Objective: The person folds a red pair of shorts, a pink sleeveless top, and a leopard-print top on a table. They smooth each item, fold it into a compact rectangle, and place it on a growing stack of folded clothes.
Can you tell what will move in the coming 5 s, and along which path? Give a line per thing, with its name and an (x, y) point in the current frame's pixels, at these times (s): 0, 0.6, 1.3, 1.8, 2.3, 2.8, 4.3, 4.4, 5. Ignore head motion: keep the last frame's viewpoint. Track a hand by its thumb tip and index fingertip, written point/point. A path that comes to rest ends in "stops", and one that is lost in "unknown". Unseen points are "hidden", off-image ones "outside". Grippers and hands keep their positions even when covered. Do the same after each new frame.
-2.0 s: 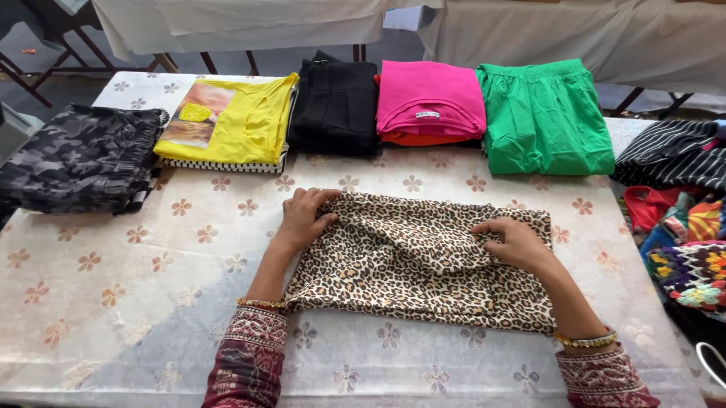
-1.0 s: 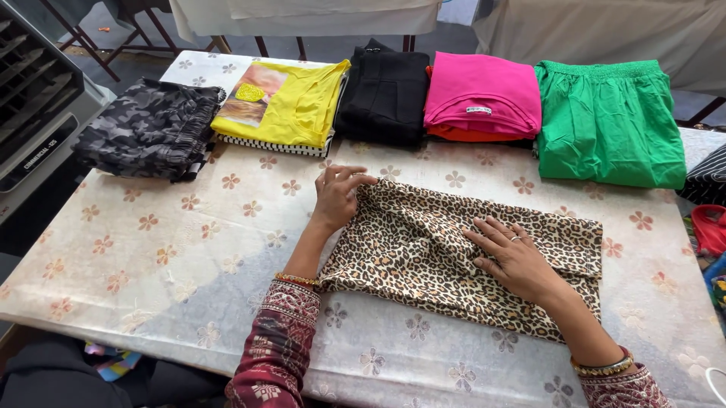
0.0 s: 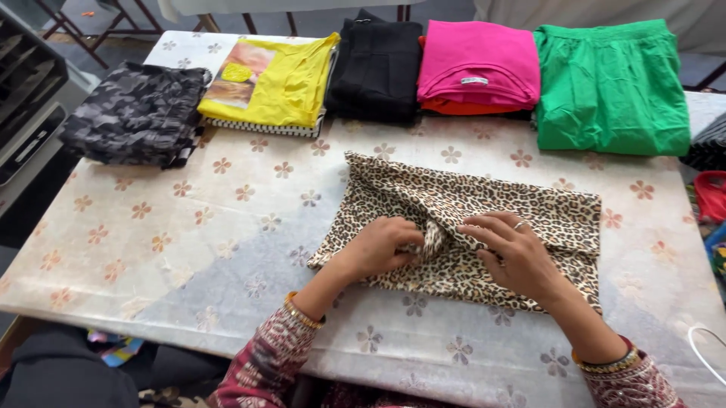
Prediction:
leopard-print top: (463, 232) (460, 241) (473, 230) (470, 233) (470, 231) (463, 230) (394, 210) (392, 209) (403, 205)
left hand: (417, 259)/(418, 244) (422, 298)/(441, 274) (419, 229)/(427, 192) (333, 238)/(348, 220) (338, 242)/(340, 234) (485, 249)/(491, 244) (313, 215)/(324, 194) (318, 237)/(325, 214) (327, 212)/(339, 203)
right hand: (477, 250)/(460, 228) (471, 292)/(455, 272) (566, 246)/(568, 231) (542, 269)/(507, 253) (532, 268)/(521, 259) (586, 232)/(604, 211) (361, 187)/(359, 164) (366, 186)/(364, 162) (407, 173)/(408, 147)

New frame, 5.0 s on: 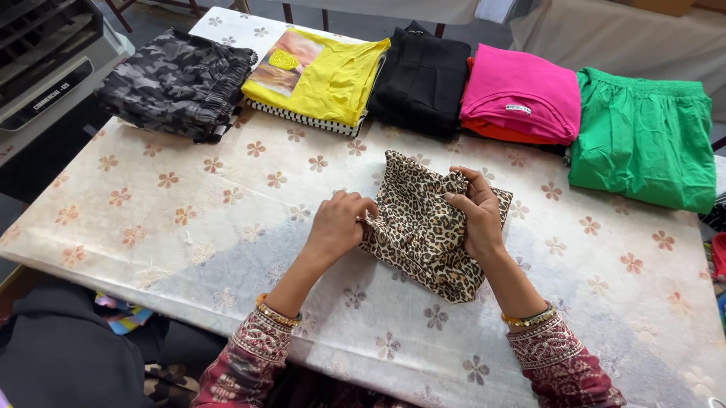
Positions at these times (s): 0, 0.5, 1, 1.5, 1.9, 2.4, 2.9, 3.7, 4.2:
leopard-print top: (436, 227) (434, 223) (425, 218) (423, 222) (420, 223) (414, 224) (459, 209) (535, 254) (530, 257)
left hand: (358, 221)/(372, 214) (372, 225)/(374, 222) (394, 233)/(378, 191) (355, 231)/(366, 210) (362, 232)/(352, 230) (354, 237)/(343, 217) (382, 206)/(375, 193) (454, 266)/(470, 263) (456, 261)/(467, 228)
right hand: (448, 197)/(453, 171) (404, 185)/(408, 160) (394, 180)/(384, 166) (406, 156)/(409, 147) (398, 163)/(395, 143) (400, 163)/(401, 147) (513, 154)/(521, 138) (599, 320)/(586, 306) (585, 299)/(588, 273)

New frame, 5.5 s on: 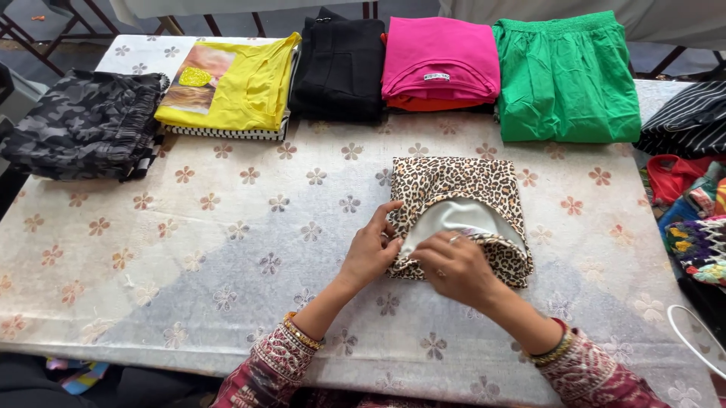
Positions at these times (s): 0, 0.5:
left hand: (402, 239)/(400, 201) (430, 239)/(453, 239)
right hand: (421, 256)/(416, 253) (517, 273)/(522, 245)

